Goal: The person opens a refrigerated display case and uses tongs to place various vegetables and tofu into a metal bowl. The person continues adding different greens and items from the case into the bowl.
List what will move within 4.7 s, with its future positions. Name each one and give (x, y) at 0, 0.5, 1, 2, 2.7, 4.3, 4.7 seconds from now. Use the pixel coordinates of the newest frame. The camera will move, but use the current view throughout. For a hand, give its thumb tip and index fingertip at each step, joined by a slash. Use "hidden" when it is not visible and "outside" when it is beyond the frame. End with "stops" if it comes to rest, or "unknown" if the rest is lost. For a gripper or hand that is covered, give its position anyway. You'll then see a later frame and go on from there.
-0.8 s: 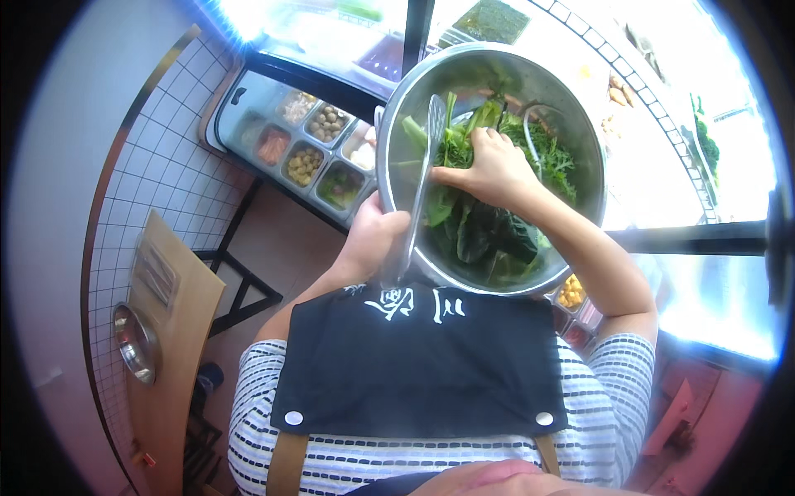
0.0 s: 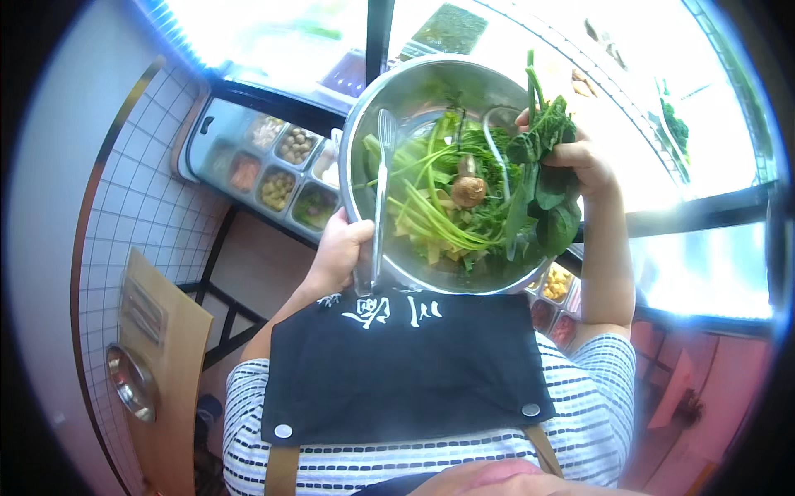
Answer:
large steel bowl: (455, 176) (460, 172) (445, 167) (371, 137) (398, 150) (397, 147) (411, 150)
metal tongs: (379, 202) (380, 199) (345, 204) (294, 239) (314, 220) (313, 224) (328, 232)
round brown mushroom: (468, 191) (465, 191) (437, 184) (362, 159) (391, 165) (388, 160) (403, 163)
long white noodle strip: (494, 151) (492, 154) (489, 157) (398, 101) (430, 118) (427, 110) (442, 110)
pale oyster mushroom piece: (466, 166) (468, 166) (441, 156) (355, 128) (387, 138) (382, 132) (398, 133)
left hand: (374, 226)/(381, 212) (371, 226)/(377, 215) (336, 238)/(348, 232) (284, 268)/(306, 261) (305, 245)/(324, 248) (304, 242)/(324, 239) (320, 249)/(339, 251)
right hand: (549, 158)/(519, 120) (526, 158)/(491, 117) unknown

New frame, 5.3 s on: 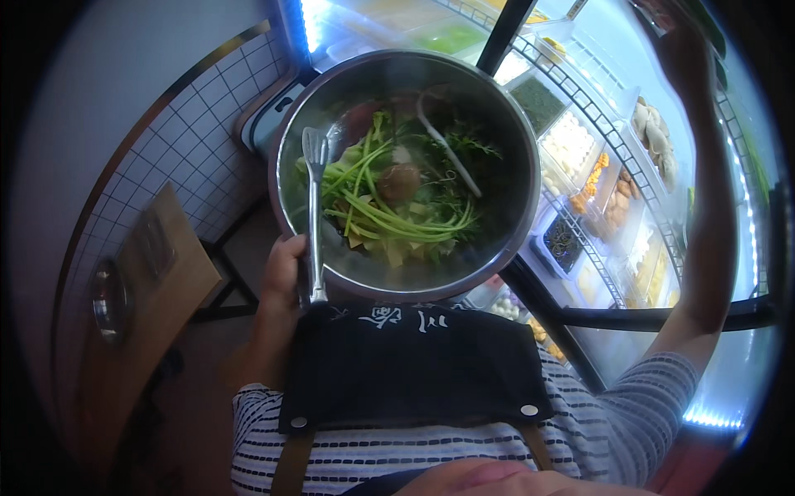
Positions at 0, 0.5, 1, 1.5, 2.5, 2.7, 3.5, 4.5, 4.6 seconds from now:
large steel bowl: (405, 176) (419, 182) (440, 186) (442, 187) (433, 181) (422, 180) (432, 179) (438, 186) (437, 186)
metal tongs: (314, 217) (332, 206) (339, 199) (345, 204) (358, 208) (349, 214) (358, 203) (347, 199) (345, 198)
round brown mushroom: (400, 184) (412, 187) (584, 178) (605, 175) (613, 190) stops
long white noodle strip: (445, 146) (454, 140) (482, 167) (484, 169) (517, 152) (528, 98) hidden hidden hidden
pale oyster mushroom piece: (401, 156) (421, 167) (440, 179) (445, 182) (443, 187) (429, 183) (441, 193) (635, 99) (631, 98)
left hand: (304, 238)/(317, 241) (324, 227)/(336, 221) (332, 219)/(342, 215) (336, 223)/(348, 219) (349, 239)/(354, 218) (343, 246)/(346, 231) (344, 229)/(354, 217) (332, 221)/(337, 221) (332, 221)/(336, 222)

